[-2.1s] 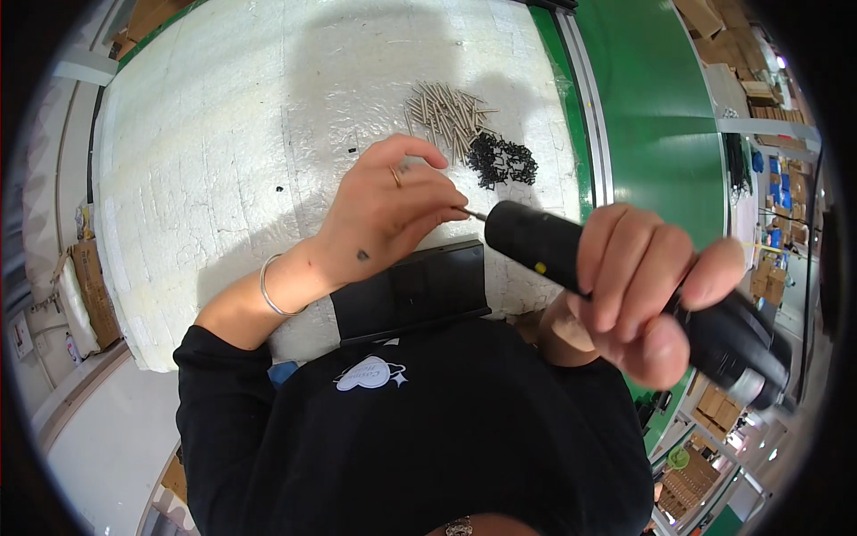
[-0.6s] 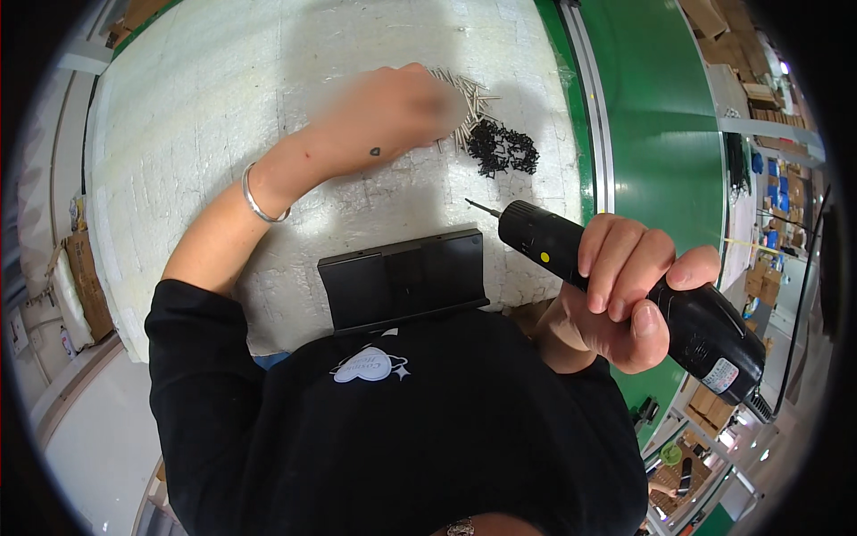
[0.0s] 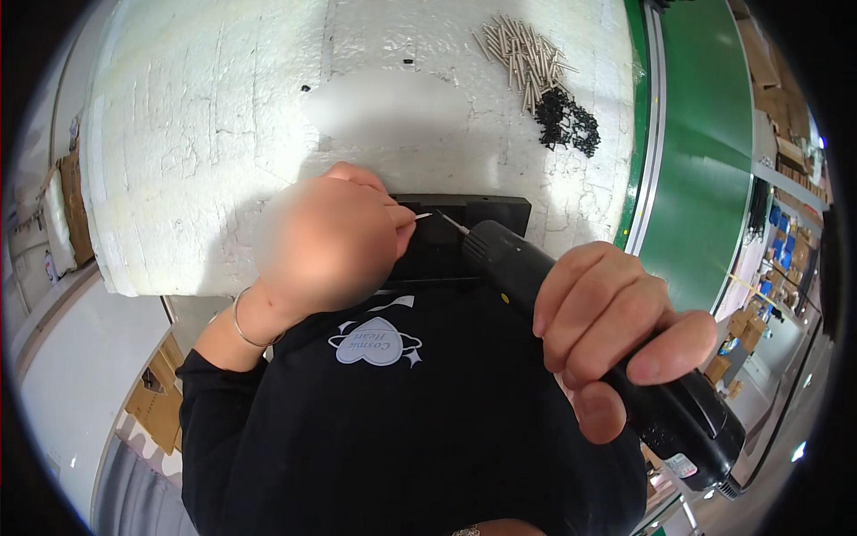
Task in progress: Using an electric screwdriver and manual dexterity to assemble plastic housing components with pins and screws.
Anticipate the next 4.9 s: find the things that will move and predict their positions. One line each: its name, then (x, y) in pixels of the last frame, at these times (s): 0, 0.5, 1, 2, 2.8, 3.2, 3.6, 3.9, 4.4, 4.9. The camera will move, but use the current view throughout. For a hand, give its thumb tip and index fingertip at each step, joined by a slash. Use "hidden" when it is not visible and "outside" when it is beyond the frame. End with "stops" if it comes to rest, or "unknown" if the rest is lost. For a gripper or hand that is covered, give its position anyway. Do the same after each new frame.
black electric screwdriver: (603, 335) (586, 330) (572, 318) (707, 229) (726, 290) (728, 296) (723, 303) (716, 289) (658, 337) (613, 350)
silver metal pin: (418, 217) (419, 216) (421, 219) (436, 230) stops
small black screw: (441, 213) (420, 211) (400, 210) hidden hidden hidden hidden hidden hidden hidden
small black screw: hidden hidden hidden hidden hidden (597, 159) (578, 170) (585, 167) (521, 193) (465, 218)
left hand: (397, 227)/(404, 214) (405, 223)/(404, 219) (408, 227)/(411, 222) (409, 247)/(406, 241) (569, 154)/(583, 146) (569, 170)/(567, 154) (554, 185)/(557, 172) (481, 60)/(484, 53) (435, 164)/(449, 151) (418, 225)/(425, 214)
right hand: (573, 419)/(648, 375) (563, 394)/(639, 353) (524, 361)/(605, 327) (717, 210)/(746, 193) (743, 317)/(775, 292) (745, 342)/(775, 316) (730, 345)/(766, 320) (730, 315)/(765, 285) (650, 399)/(707, 371) (572, 408)/(641, 374)

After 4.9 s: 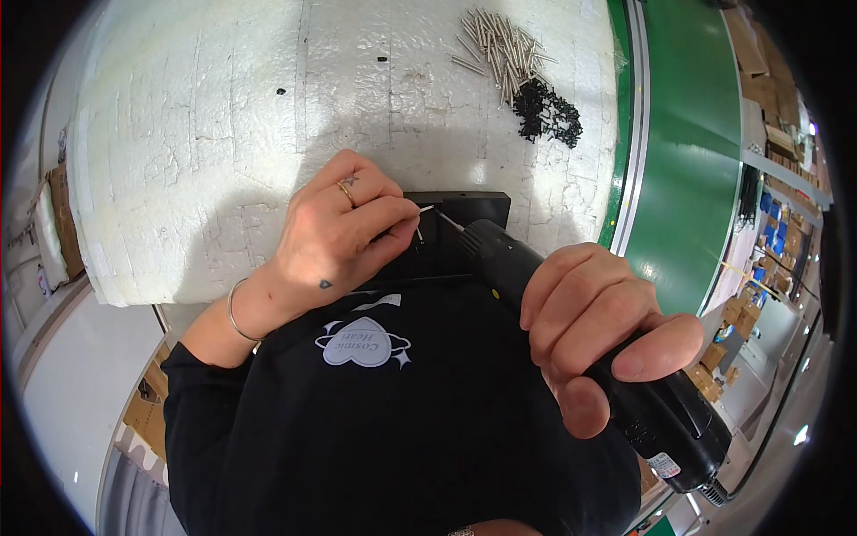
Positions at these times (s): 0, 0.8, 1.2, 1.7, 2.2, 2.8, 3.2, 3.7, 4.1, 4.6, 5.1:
black electric screwdriver: (600, 342) (569, 337) (683, 319) (690, 235) (718, 301) (715, 295) (711, 300) (707, 296) (676, 303) (635, 271) (601, 261)
black plastic housing: (418, 239) (418, 239) (427, 237) (435, 230) (422, 206) stops
silver metal pin: (423, 210) (430, 215) (436, 227) hidden hidden hidden hidden hidden hidden hidden hidden
silver metal pin: hidden hidden hidden hidden hidden hidden hidden hidden (405, 127) (410, 161) (409, 165)
small black screw: hidden hidden hidden hidden (573, 152) (579, 150) (580, 160) (555, 171) (502, 182) (420, 151) hidden
left hand: (399, 221)/(404, 210) (414, 234)/(415, 229) (409, 259)/(428, 227) (399, 220)/(412, 192) (543, 166)/(558, 146) (552, 164)/(554, 145) (535, 158)/(540, 137) (449, 46)/(449, 45) (406, 131)/(418, 117) (388, 178)/(402, 159) (397, 186)/(403, 172)
right hand: (559, 403)/(631, 366) (468, 355)/(550, 340) (664, 335)/(720, 303) (692, 213)/(723, 192) (733, 341)/(767, 313) (730, 342)/(759, 316) (716, 339)/(752, 314) (716, 329)/(753, 295) (686, 345)/(730, 309) (605, 311)/(688, 252) (518, 288)/(622, 237)

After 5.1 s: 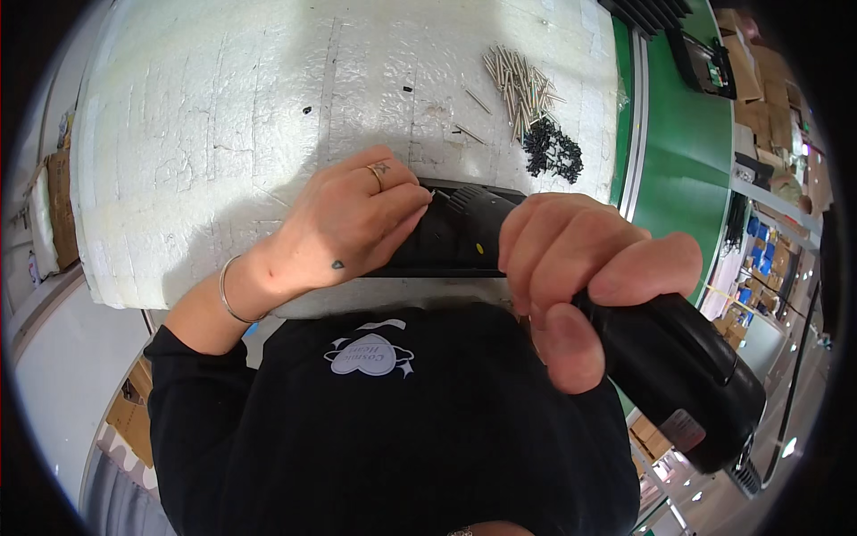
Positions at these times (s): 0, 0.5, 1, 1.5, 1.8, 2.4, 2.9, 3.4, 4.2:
black electric screwdriver: (609, 297) (589, 302) (633, 165) (684, 279) (688, 315) (663, 357) (692, 331) (640, 333) (621, 315)
silver metal pin: (430, 196) (429, 208) (429, 220) (429, 220) (429, 220) (429, 220) (429, 220) (429, 220) hidden
silver metal pin: (470, 135) (470, 135) (470, 135) (470, 135) (470, 135) (470, 135) (459, 171) (451, 200) (448, 197)
small black screw: hidden hidden (467, 132) (477, 153) (502, 161) (518, 184) (513, 200) (508, 214) (469, 200)
left hand: (413, 212)/(421, 200) (423, 220)/(418, 215) (427, 215)/(417, 206) (461, 159)/(470, 147) (471, 147)/(489, 145) (471, 148)/(500, 169) (460, 107)/(454, 103) (434, 209)/(444, 196) (432, 208)/(439, 199)
right hand: (543, 317)/(626, 281) (492, 302)/(580, 255) (594, 127)/(640, 96) (699, 324)/(758, 278) (707, 387)/(765, 352) (668, 449)/(727, 430) (704, 373)/(750, 351) (621, 372)/(683, 349) (587, 334)/(653, 304)

